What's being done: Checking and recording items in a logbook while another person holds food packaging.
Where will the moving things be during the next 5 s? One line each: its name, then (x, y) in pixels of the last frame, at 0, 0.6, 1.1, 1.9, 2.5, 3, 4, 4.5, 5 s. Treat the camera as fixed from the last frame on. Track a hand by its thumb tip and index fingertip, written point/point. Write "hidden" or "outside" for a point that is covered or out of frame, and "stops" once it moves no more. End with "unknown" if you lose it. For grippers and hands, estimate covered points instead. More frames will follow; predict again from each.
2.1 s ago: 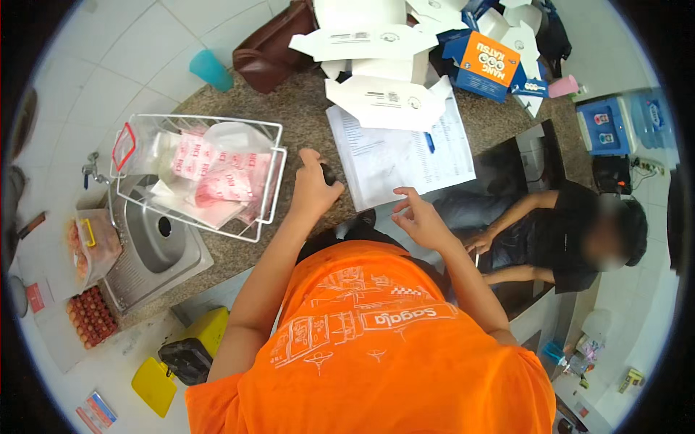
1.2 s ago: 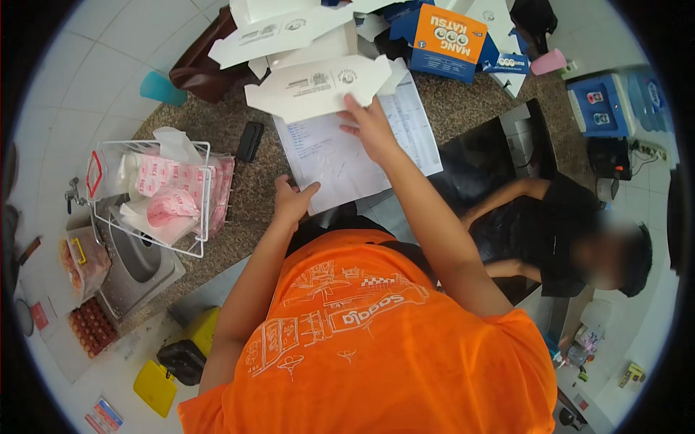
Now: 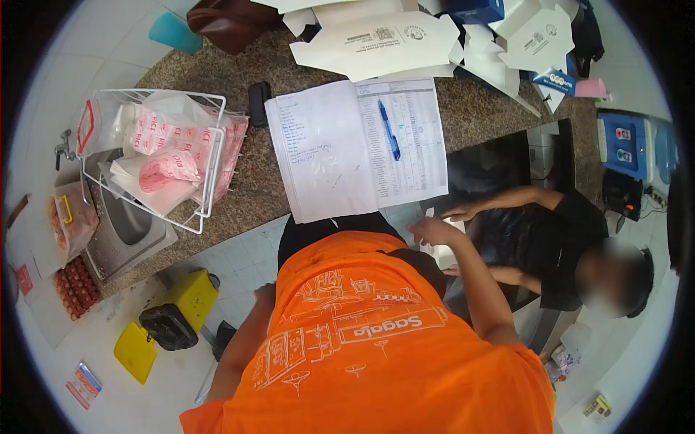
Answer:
blue ballpoint pen: (389, 129) (389, 129) (389, 129) (389, 129) (389, 129) (389, 129) (286, 88) (259, 106) (307, 123)
left hand: (276, 277)/(270, 274) (279, 262)/(284, 261) (282, 267)/(289, 260) (285, 246)/(282, 255) (301, 187)/(286, 167) (294, 167)/(290, 137) (307, 169)/(293, 135) stops
right hand: (409, 234)/(415, 238) (351, 234)/(358, 229) (381, 267)/(385, 265) (357, 235)/(370, 240) (379, 169)/(391, 152) (394, 142)/(397, 117) (322, 101)/(325, 92) (292, 106)/(302, 101) (304, 115)/(305, 110)

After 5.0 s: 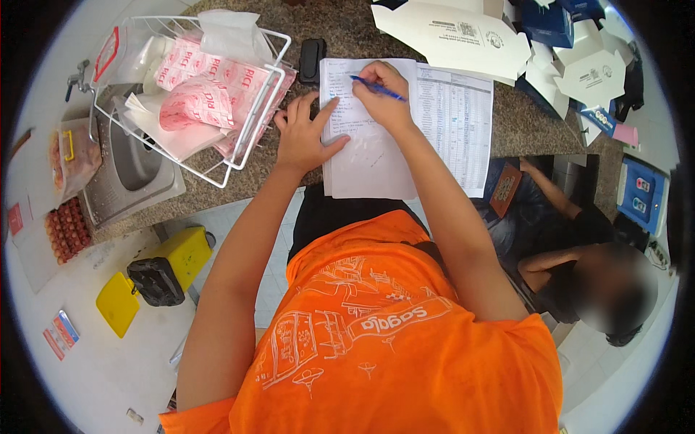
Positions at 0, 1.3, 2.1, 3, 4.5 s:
blue ballpoint pen: (379, 89) (371, 90) (513, 237) (524, 419) (463, 135)
right hand: (355, 83)/(358, 79) (351, 88)/(353, 84) (461, 211)/(469, 216) outside/(533, 429) (449, 123)/(452, 109)

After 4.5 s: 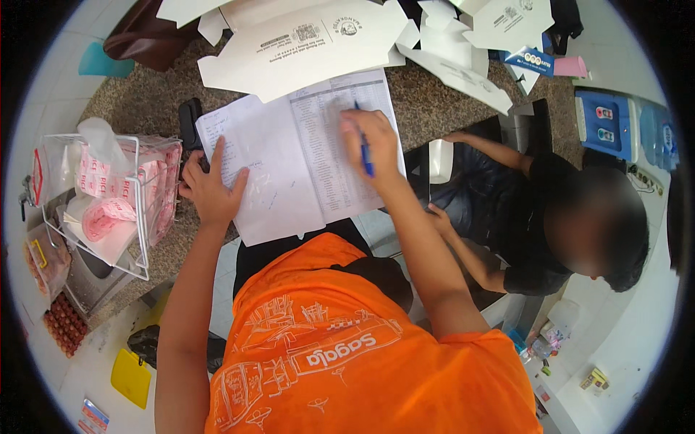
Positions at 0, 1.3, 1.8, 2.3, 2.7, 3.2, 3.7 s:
blue ballpoint pen: (363, 141) (396, 113) (392, 114) (399, 138) (398, 132) stops
right hand: (346, 132)/(344, 116) (370, 101)/(377, 103) (369, 100)/(377, 103) (377, 126)/(383, 123) (375, 118)/(381, 117) stops

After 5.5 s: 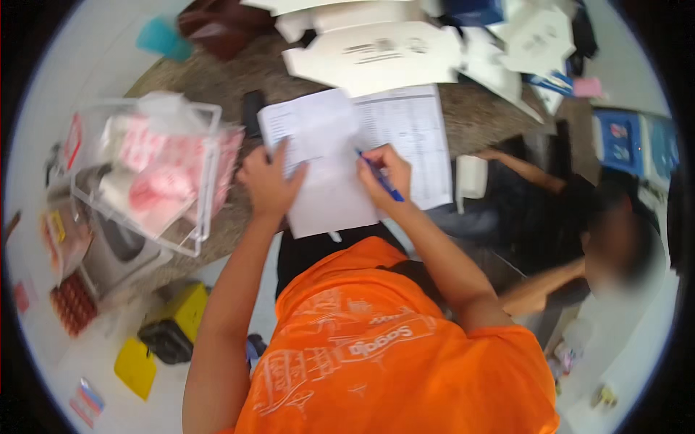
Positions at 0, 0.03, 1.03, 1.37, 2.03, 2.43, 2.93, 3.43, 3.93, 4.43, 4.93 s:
blue ballpoint pen: (379, 176) (384, 179) (441, 125) (444, 128) (439, 125) stops
right hand: (361, 163)/(366, 157) (368, 163)/(373, 159) (419, 115)/(423, 115) stops

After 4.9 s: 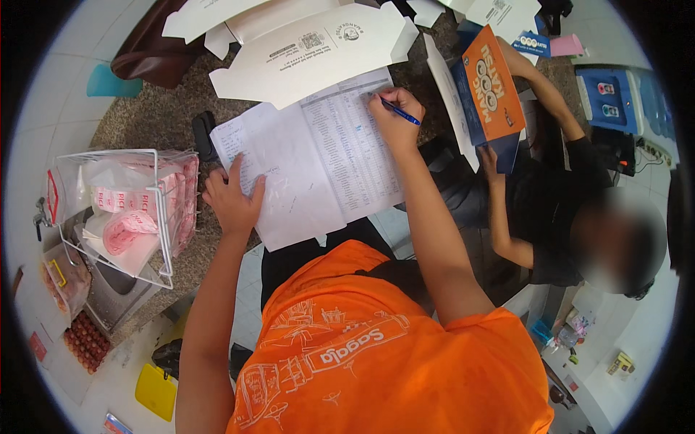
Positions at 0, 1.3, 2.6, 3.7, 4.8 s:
blue ballpoint pen: (396, 111) (439, 293) (317, 159) (372, 177) (397, 140)
right hand: (374, 97)/(381, 100) (403, 287)/(390, 279) (301, 161)/(297, 153) (350, 172)/(351, 164) (386, 138)/(396, 119)

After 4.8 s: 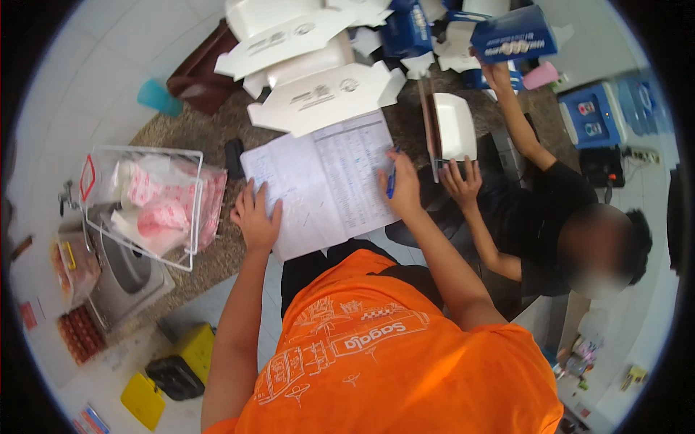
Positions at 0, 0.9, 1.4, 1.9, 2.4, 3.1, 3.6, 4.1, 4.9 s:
blue ballpoint pen: (392, 174) (386, 177) (385, 175) (382, 197) (343, 208) (321, 196) (414, 188) (414, 168) (393, 155)
left hand: (278, 205)/(264, 185) (267, 198)/(256, 180) (267, 196)/(256, 178) (270, 288)/(369, 235) (410, 267)/(373, 181) (295, 218)/(282, 191) (295, 219)/(282, 194) (292, 216)/(281, 193) (279, 219)/(272, 193)
right hand: (383, 172)/(391, 155) (376, 175)/(385, 160) (376, 173)/(384, 158) (371, 203)/(374, 187) (334, 211)/(330, 198) (300, 189)/(297, 181) (390, 171)/(391, 173) (402, 153)/(405, 147) (372, 150)/(376, 148)

